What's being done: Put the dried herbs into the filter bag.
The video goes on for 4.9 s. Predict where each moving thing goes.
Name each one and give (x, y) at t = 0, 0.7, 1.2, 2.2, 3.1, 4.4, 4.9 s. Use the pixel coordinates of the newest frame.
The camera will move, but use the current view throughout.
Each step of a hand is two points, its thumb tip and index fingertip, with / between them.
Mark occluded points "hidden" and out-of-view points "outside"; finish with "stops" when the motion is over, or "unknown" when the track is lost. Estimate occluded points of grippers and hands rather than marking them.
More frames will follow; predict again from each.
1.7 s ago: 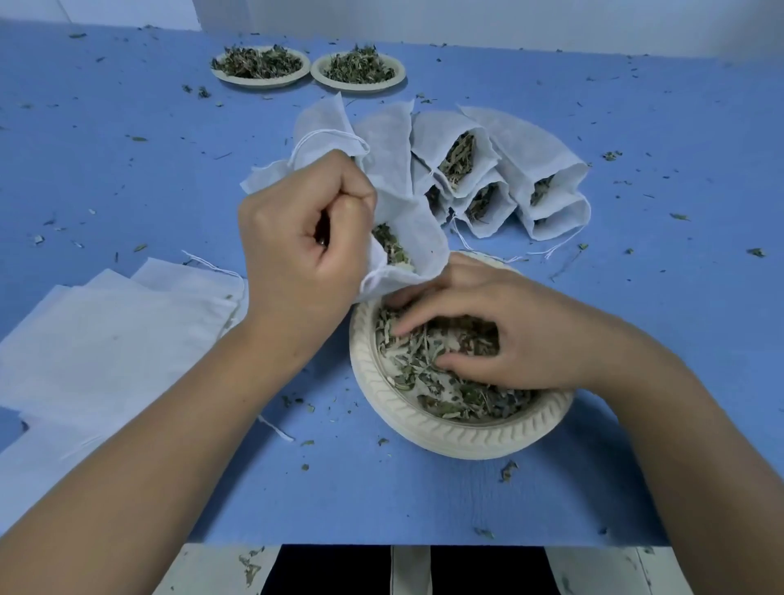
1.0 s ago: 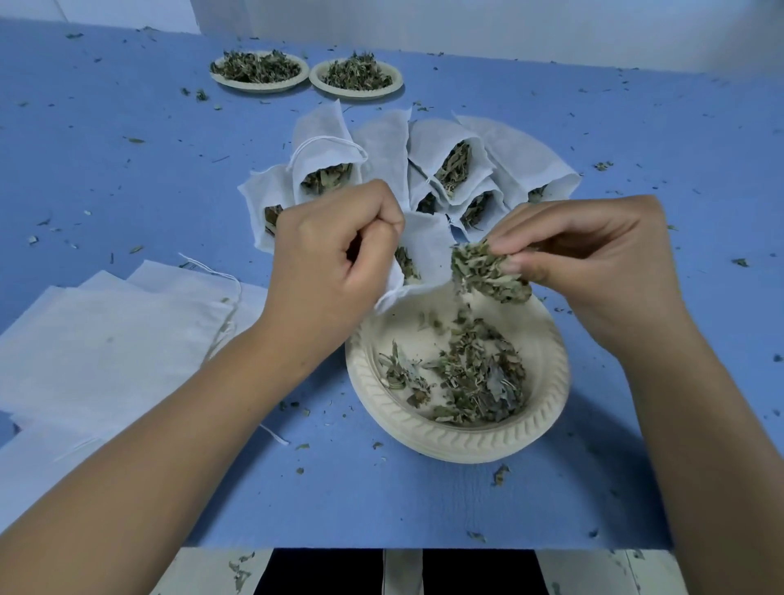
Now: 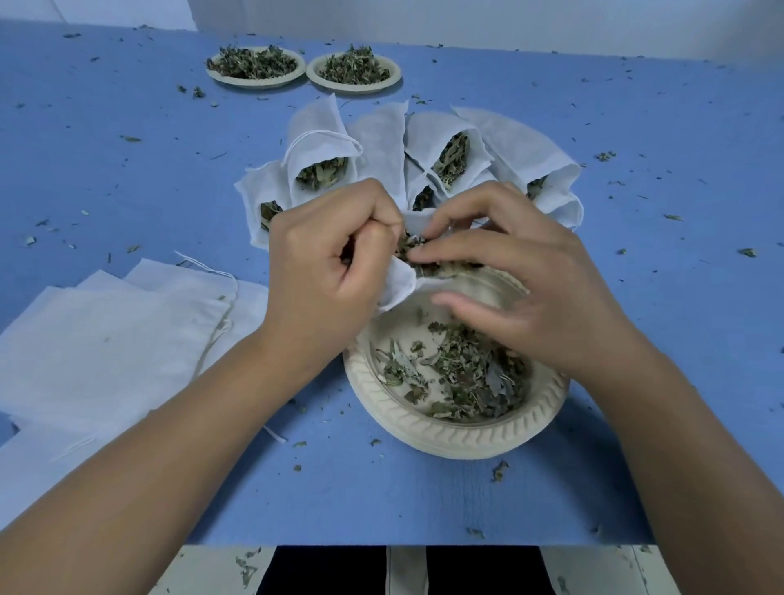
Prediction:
white drawstring filter bag: (402, 272) (407, 269) (398, 270) (285, 250) (402, 253) (411, 300) (411, 257)
bunch of dried herbs: (423, 255) (411, 263) (405, 251) hidden (431, 365) (465, 377) (464, 380)
left hand: (363, 220)/(399, 240) (357, 217)/(395, 248) (358, 217)/(393, 250) (388, 234)/(412, 274) (343, 208)/(378, 231) (387, 228)/(410, 265) (359, 216)/(392, 242)
right hand: (429, 284)/(416, 252) (480, 261)/(428, 263) (399, 310)/(404, 293) (384, 306)/(398, 319) (399, 400)/(385, 380) (426, 259)/(422, 262) (432, 324)/(468, 376)

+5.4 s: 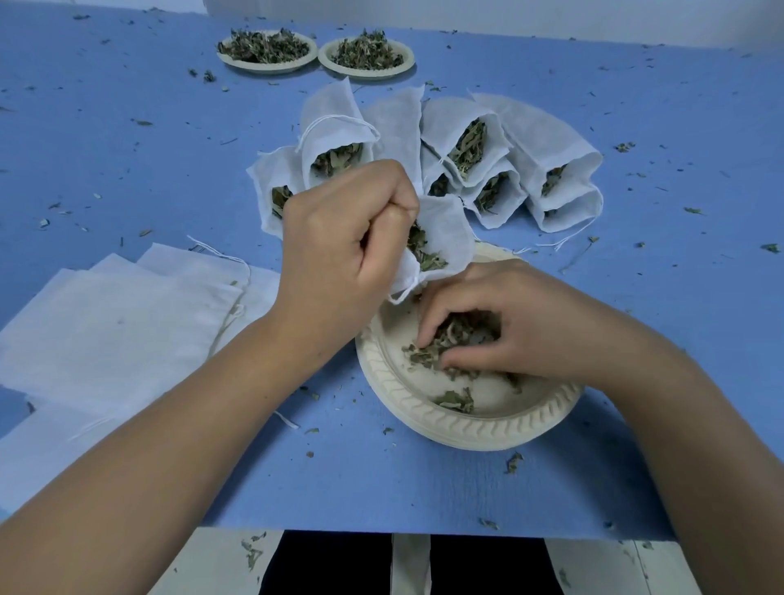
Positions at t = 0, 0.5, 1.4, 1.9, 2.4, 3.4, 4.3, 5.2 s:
white drawstring filter bag: (431, 243) (431, 247) (430, 266) (423, 254) (430, 243) (435, 245) (436, 294) (434, 240)
bunch of dried herbs: (459, 337) (501, 251) (445, 247) (431, 249) (427, 248) (439, 351) (456, 291) (441, 359)
left hand: (371, 200)/(407, 232) (380, 208)/(415, 233) (393, 211)/(425, 236) (372, 204)/(411, 226) (370, 203)/(405, 216) (377, 205)/(412, 239) (409, 219)/(436, 258) (373, 204)/(407, 220)
right hand: (430, 369)/(411, 347) (492, 238)/(500, 210) (458, 242)/(468, 232) (472, 249)/(451, 244) (557, 208)/(535, 281) (440, 351)/(423, 352) (446, 261)/(447, 273) (413, 334)/(410, 349)

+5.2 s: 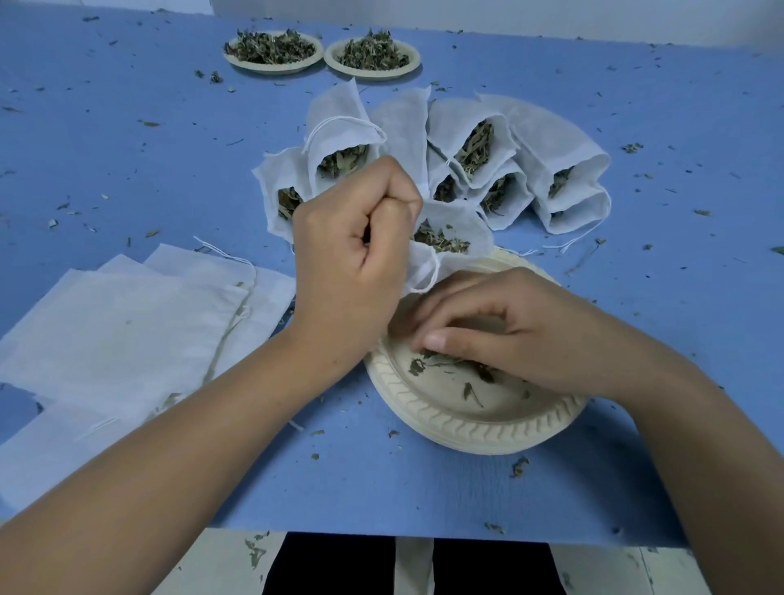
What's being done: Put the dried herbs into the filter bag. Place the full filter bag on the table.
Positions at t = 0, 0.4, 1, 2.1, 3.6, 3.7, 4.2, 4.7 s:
white drawstring filter bag: (441, 243) (441, 245) (445, 243) (446, 277) (219, 167) (201, 167) (225, 188) (225, 188)
bunch of dried herbs: (447, 362) (481, 388) (424, 374) (469, 255) hidden hidden hidden hidden
left hand: (380, 206)/(414, 222) (383, 209)/(414, 225) (384, 204)/(414, 225) (413, 224)/(438, 256) (156, 90)/(189, 88) (147, 39)/(174, 19) (259, 122)/(241, 122) (279, 126)/(267, 119)
right hand: (419, 337)/(416, 352) (445, 303)/(482, 360) (438, 412)/(393, 363) (441, 261)/(451, 247) (252, 192)/(240, 186) (252, 166)/(257, 175) (357, 62)/(361, 69) (371, 90)/(373, 83)

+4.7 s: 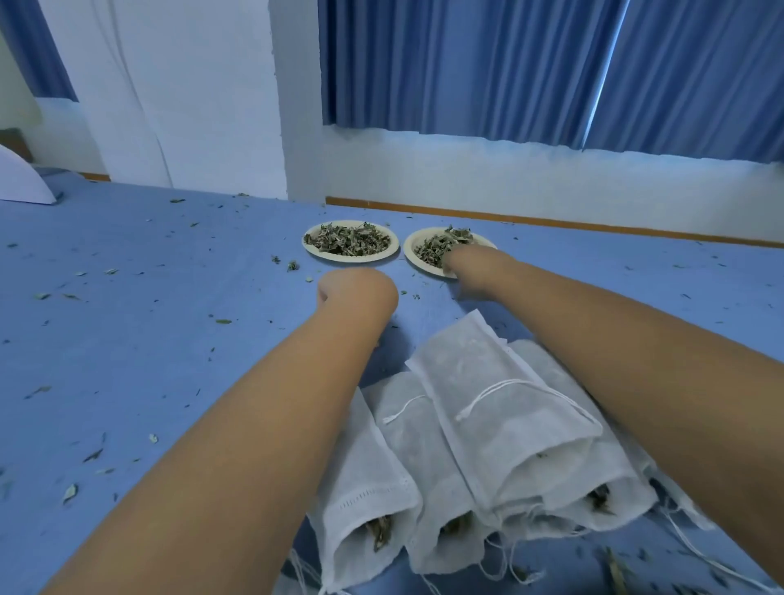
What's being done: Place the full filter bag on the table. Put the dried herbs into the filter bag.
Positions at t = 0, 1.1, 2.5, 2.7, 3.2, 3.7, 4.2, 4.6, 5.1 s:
paper plate of dried herbs: (446, 252) (750, 557) outside stops
bunch of dried herbs: (439, 248) (704, 519) outside outside outside outside outside outside outside
left hand: (362, 325)/(358, 326) (685, 590)/(606, 583) outside outside (764, 548)/(763, 516) outside outside (672, 571)/(722, 580) outside
right hand: (458, 289)/(457, 279) outside outside outside/(753, 583) outside outside outside outside outside

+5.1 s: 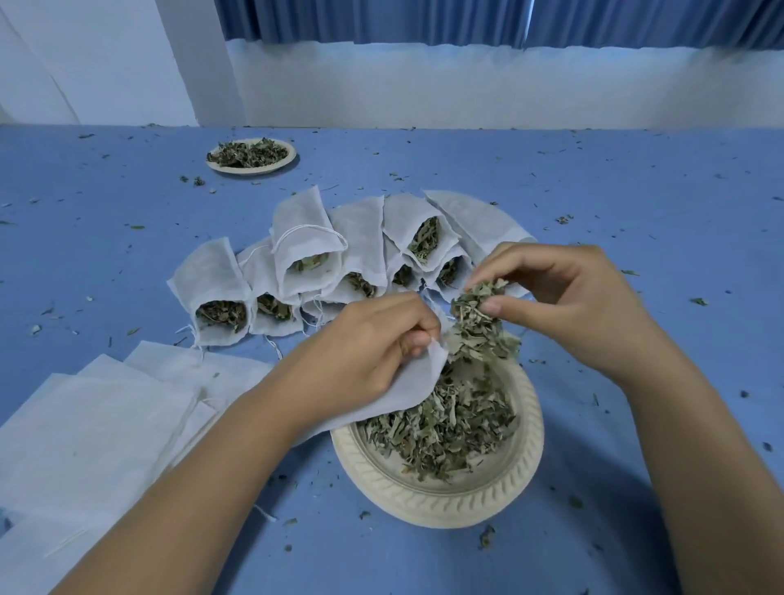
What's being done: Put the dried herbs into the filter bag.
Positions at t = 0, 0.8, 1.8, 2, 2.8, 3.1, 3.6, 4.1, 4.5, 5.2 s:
white drawstring filter bag: (398, 386) (386, 347) (400, 336) (398, 323) (391, 316) (395, 323) (404, 334) (403, 334) (400, 333) (398, 329)
bunch of dried herbs: (480, 325) (442, 315) hidden hidden (435, 373) (472, 313) (449, 330) (444, 322) (438, 317) (439, 311)
left hand: (412, 327)/(424, 340) (367, 278)/(398, 290) (387, 272)/(402, 287) (373, 266)/(396, 279) (367, 265)/(386, 277) (379, 274)/(396, 288) (397, 274)/(405, 284) (385, 268)/(400, 281) (385, 266)/(397, 282) (377, 264)/(394, 279)
right hand: (472, 307)/(467, 291) (427, 326)/(431, 308) (421, 314)/(421, 330) (460, 309)/(431, 330) (437, 381)/(418, 358) (478, 314)/(465, 280) (447, 325)/(421, 305) (475, 296)/(444, 298) (442, 310)/(446, 302) (435, 326)/(443, 305)

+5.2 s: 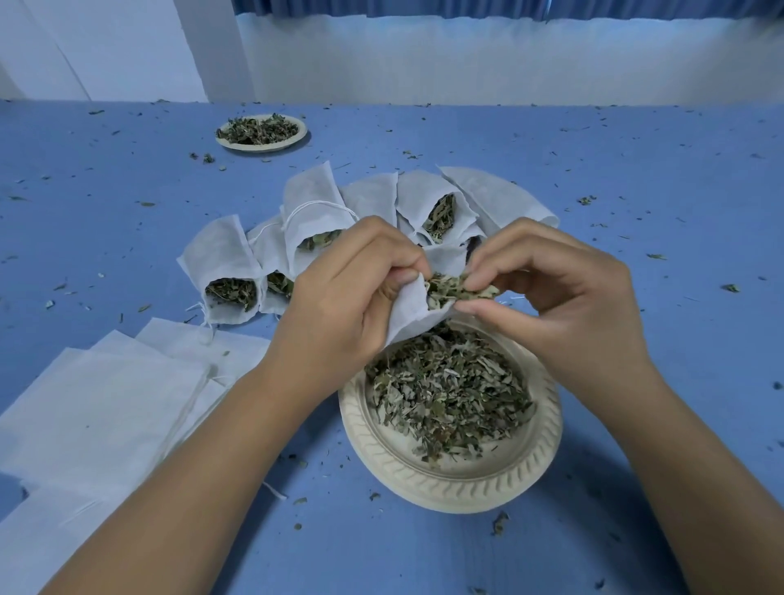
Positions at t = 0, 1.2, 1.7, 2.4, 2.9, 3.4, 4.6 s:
white drawstring filter bag: (412, 309) (413, 309) (399, 284) (415, 311) (413, 331) (408, 336) (404, 308)
bunch of dried herbs: (456, 291) (437, 402) (437, 402) (500, 301) (464, 313) (468, 284) (443, 290)
left hand: (392, 240)/(408, 257) (388, 242)/(411, 259) (353, 222)/(377, 237) (392, 240)/(408, 260) (411, 247)/(424, 263) (409, 244)/(422, 262) (376, 222)/(401, 245)
right hand: (452, 306)/(461, 284) (424, 329)/(422, 320) (466, 293)/(491, 325) (482, 306)/(490, 277) (471, 331)/(438, 283) (452, 293)/(462, 267) (449, 326)/(454, 286)

